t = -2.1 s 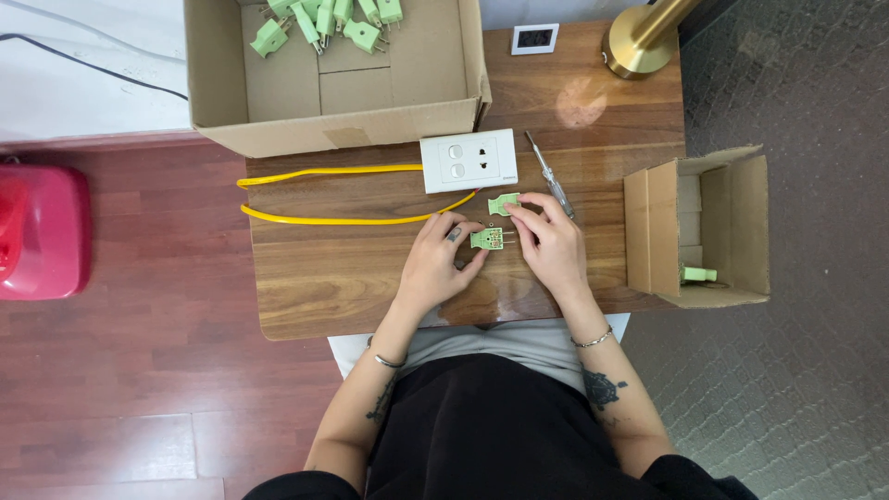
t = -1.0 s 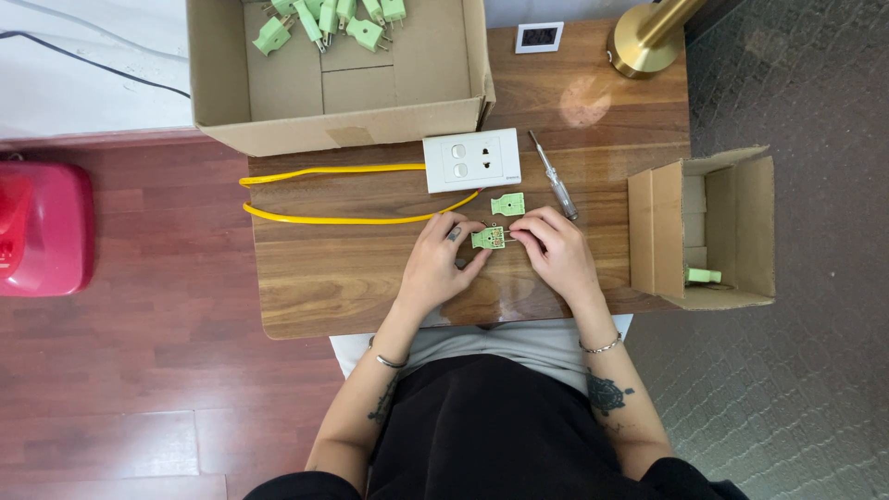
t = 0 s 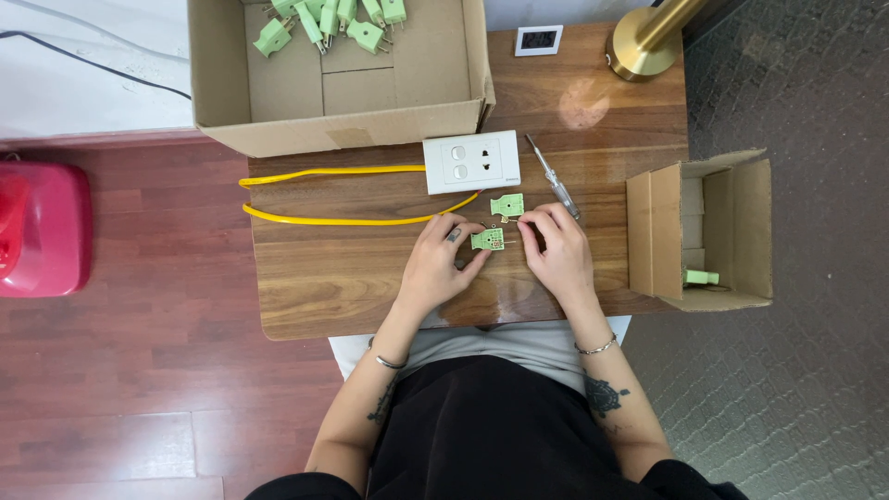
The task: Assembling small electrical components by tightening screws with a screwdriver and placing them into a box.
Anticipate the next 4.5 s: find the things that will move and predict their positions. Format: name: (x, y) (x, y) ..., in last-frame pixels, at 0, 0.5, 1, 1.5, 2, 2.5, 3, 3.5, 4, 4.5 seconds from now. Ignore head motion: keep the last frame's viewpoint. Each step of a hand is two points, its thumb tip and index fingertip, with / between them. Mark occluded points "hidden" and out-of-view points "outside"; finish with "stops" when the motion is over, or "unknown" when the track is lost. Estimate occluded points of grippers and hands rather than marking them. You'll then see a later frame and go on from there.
left hand: (484, 253)/(482, 232) (483, 253)/(483, 233) (483, 254)/(483, 232) (483, 254)/(483, 232) (483, 255)/(482, 233) (478, 245)/(478, 228) (458, 219)/(465, 209) (462, 238)/(462, 235) (468, 248)/(465, 245) (466, 242)/(467, 242)
right hand: (522, 222)/(522, 224) (509, 239)/(509, 236) (509, 244)/(509, 243) (518, 230)/(518, 231) (519, 230)/(518, 230) (501, 248)/(503, 232) stops

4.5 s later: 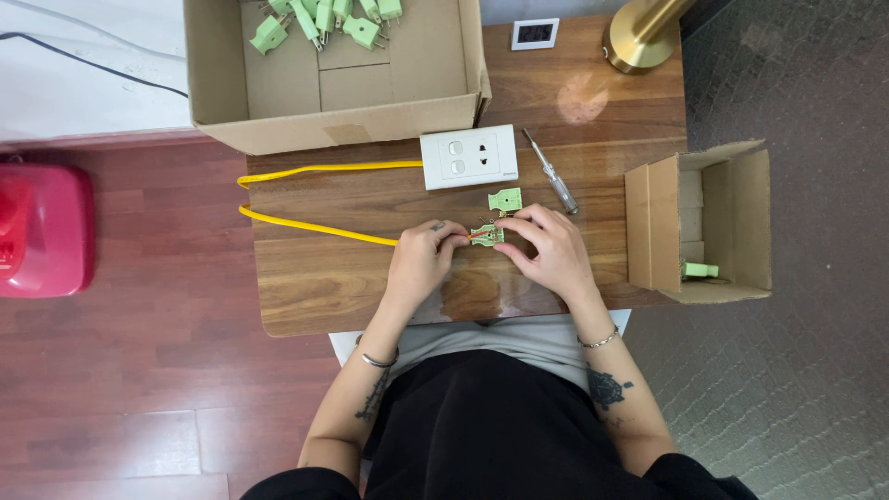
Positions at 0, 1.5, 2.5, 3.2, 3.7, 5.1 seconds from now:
metal plug prong: hidden hidden hidden hidden (509, 222) (500, 238)
right hand: (495, 242)/(497, 225) (495, 243)/(496, 226) (495, 244)/(498, 225) (494, 243)/(497, 223) (517, 223)/(514, 219) (507, 234)/(506, 237)

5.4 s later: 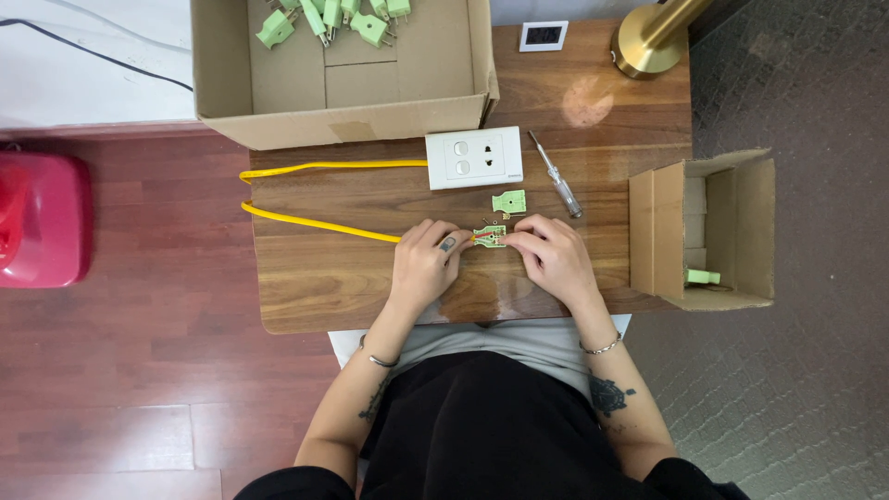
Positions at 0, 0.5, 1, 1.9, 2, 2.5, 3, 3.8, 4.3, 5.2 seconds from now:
right hand: (512, 239)/(509, 243) (513, 243)/(506, 243) (529, 220)/(530, 220) (523, 221)/(526, 221) (523, 221)/(523, 221) (514, 231)/(512, 232) (517, 230)/(510, 233) (504, 240)/(506, 232) (505, 238)/(506, 231) (520, 217)/(522, 207)

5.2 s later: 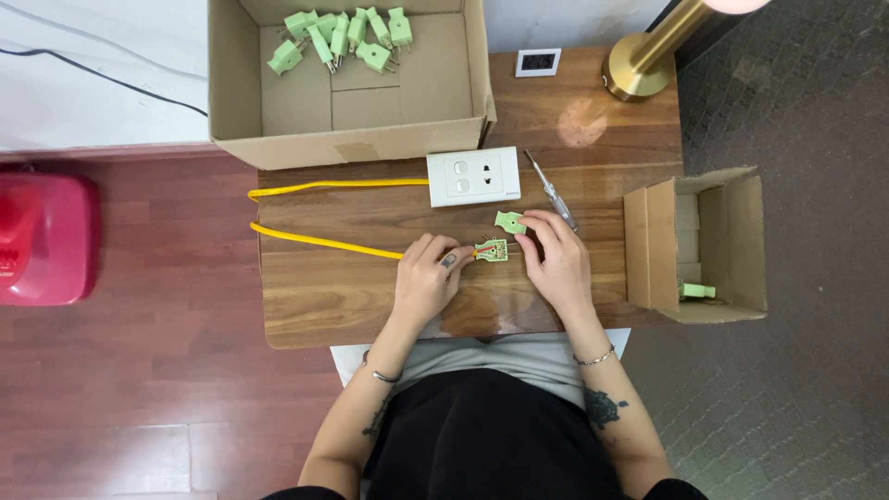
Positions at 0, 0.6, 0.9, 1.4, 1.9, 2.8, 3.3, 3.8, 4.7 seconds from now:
green plug cover half: (511, 222) (521, 222) (518, 219) (517, 222) (495, 251) stops
left hand: (469, 252)/(469, 252) (469, 252)/(469, 252) (469, 252)/(469, 252) (469, 253)/(469, 253) (469, 255)/(469, 255) (469, 257)/(471, 252) (488, 267)/(489, 251) (485, 257)/(486, 262) (486, 266)/(488, 267)
right hand: (517, 234)/(519, 224) (529, 229)/(529, 214) (524, 230)/(529, 212) (520, 233)/(525, 213) (500, 260)/(499, 240) (497, 263)/(495, 244) (501, 261)/(497, 253) (503, 259)/(502, 256) (497, 263)/(497, 250)

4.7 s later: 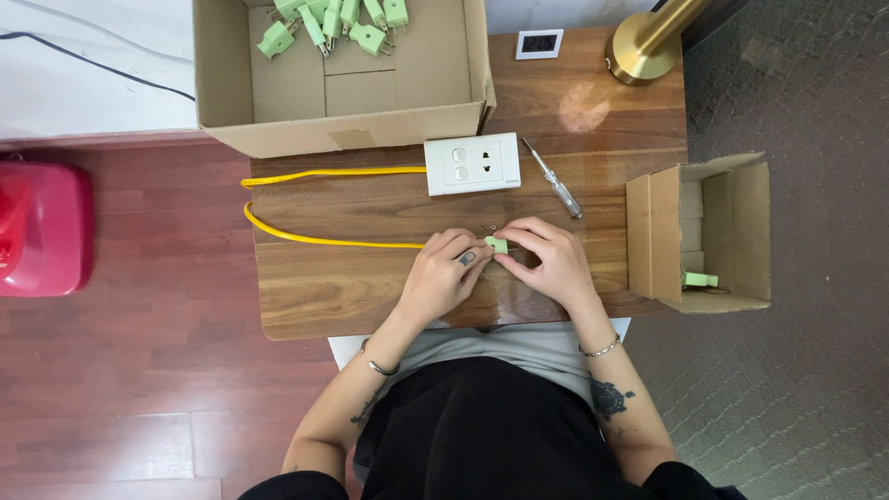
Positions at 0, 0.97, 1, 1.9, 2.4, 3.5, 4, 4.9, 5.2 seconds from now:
left hand: (486, 256)/(488, 257) (466, 233)/(471, 247) (465, 233)/(470, 247) (464, 230)/(464, 229) (478, 244)/(479, 239) (469, 487)/(454, 484) (516, 486)/(524, 468) (486, 259)/(486, 250) (477, 258)/(488, 247)

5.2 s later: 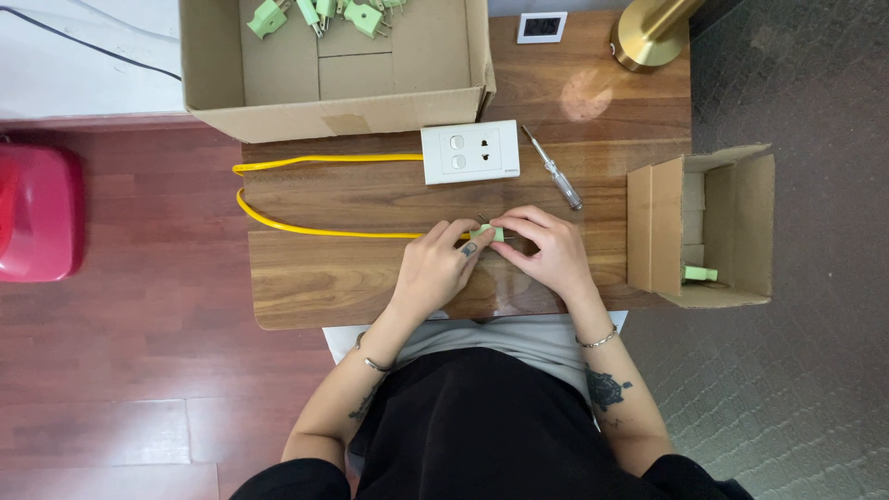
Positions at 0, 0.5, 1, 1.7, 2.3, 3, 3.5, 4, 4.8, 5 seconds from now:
green plug base half: (489, 235) (489, 239) (488, 229) (477, 197) (480, 199) (485, 207) (485, 210) (485, 210) (484, 203) (483, 202)
green plug cover half: (490, 232) (489, 236) (487, 226) hidden hidden hidden (482, 206) (483, 206) hidden hidden
left hand: (475, 249)/(486, 238) (473, 246)/(486, 240) (484, 246)/(488, 228) (471, 211)/(474, 199) (473, 214)/(475, 201) (480, 221)/(479, 210) (486, 224)/(486, 214) (485, 226)/(485, 215) (475, 216)/(480, 206) (476, 216)/(480, 206)
right hand: (495, 240)/(493, 225) (496, 248)/(495, 227) (507, 232)/(507, 211) (489, 217)/(488, 215) (493, 211)/(495, 214) (502, 206)/(500, 212) (495, 210)/(493, 215) (491, 212)/(496, 212) (553, 190)/(559, 177) (553, 188)/(569, 179)

